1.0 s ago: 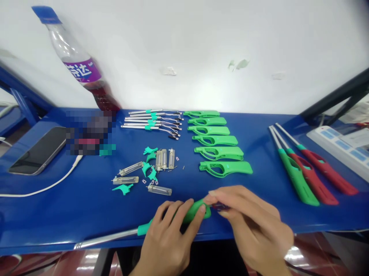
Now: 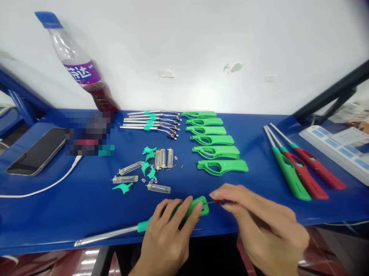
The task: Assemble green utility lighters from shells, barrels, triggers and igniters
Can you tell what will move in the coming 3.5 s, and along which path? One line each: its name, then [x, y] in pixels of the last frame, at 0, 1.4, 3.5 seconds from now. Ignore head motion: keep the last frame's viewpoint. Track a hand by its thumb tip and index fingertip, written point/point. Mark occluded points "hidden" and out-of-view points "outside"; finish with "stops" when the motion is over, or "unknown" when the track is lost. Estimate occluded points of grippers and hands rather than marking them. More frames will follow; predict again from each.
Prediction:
assembled green utility lighter: [156, 222] [155, 219] [266, 163]
red-handled screwdriver: [219, 202] [245, 188] [259, 175]
left hand: [185, 216]/[201, 204] [183, 215]/[202, 206] [197, 165]/[204, 157]
right hand: [228, 201]/[217, 199] [255, 182]/[261, 185] [273, 190]/[267, 182]

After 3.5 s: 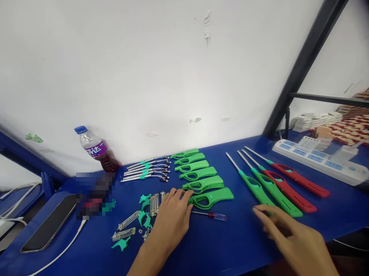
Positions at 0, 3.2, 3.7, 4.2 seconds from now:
green lighter shell half: [212, 196] [200, 199] stops
green lighter shell half: [210, 202] hidden hidden [219, 236]
metal barrel with teal collar and wired igniter: [144, 176] [142, 190] [184, 250] [184, 254]
left hand: [187, 203]/[192, 193] [140, 199]/[141, 190] [179, 259]/[185, 244] [181, 258]/[188, 243]

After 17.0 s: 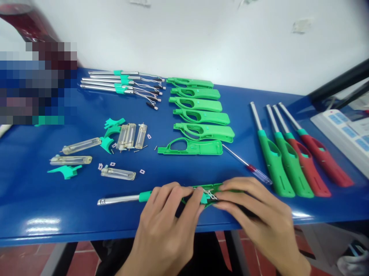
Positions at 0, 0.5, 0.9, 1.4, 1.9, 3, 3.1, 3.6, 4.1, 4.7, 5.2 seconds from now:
green lighter shell half: [210, 192] [210, 191] [210, 191] [210, 192] [212, 193] [215, 196] [215, 196] [219, 196] [219, 197] [216, 198] [216, 202]
metal barrel with teal collar and wired igniter: [145, 197] [145, 197] [146, 197] [146, 197] [147, 196] [147, 195] [147, 196] [153, 194] stops
left hand: [194, 201]/[203, 188] [195, 201]/[203, 190] [195, 200]/[202, 192] [194, 200]/[200, 190] [194, 202]/[200, 192] [192, 205]/[207, 194] [187, 206]/[206, 194] [205, 201]/[204, 210] [197, 203]/[205, 194] [157, 199]/[181, 192] [167, 193]/[180, 190]
right hand: [221, 199]/[216, 198] [222, 196]/[216, 197] [221, 198]/[216, 202] [220, 193]/[217, 197] [223, 196]/[218, 203] [222, 208]/[218, 206] [221, 208]/[218, 205] [219, 205]/[218, 179] [219, 205]/[217, 185] [221, 205]/[216, 199] [231, 203]/[215, 198]

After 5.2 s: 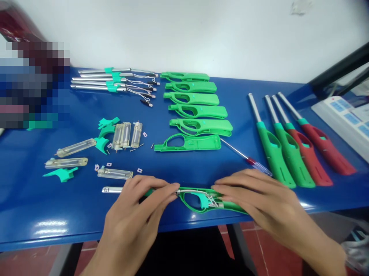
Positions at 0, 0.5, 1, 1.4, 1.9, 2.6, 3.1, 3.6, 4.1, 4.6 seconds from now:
left hand: [165, 191]/[178, 187] [162, 192]/[180, 193] [151, 196]/[177, 190] [151, 191]/[176, 191] [146, 195]/[175, 186] [143, 196]/[173, 192] [140, 198]/[174, 191] [137, 201]/[176, 186] [137, 199]/[176, 185] [138, 197]/[178, 187]

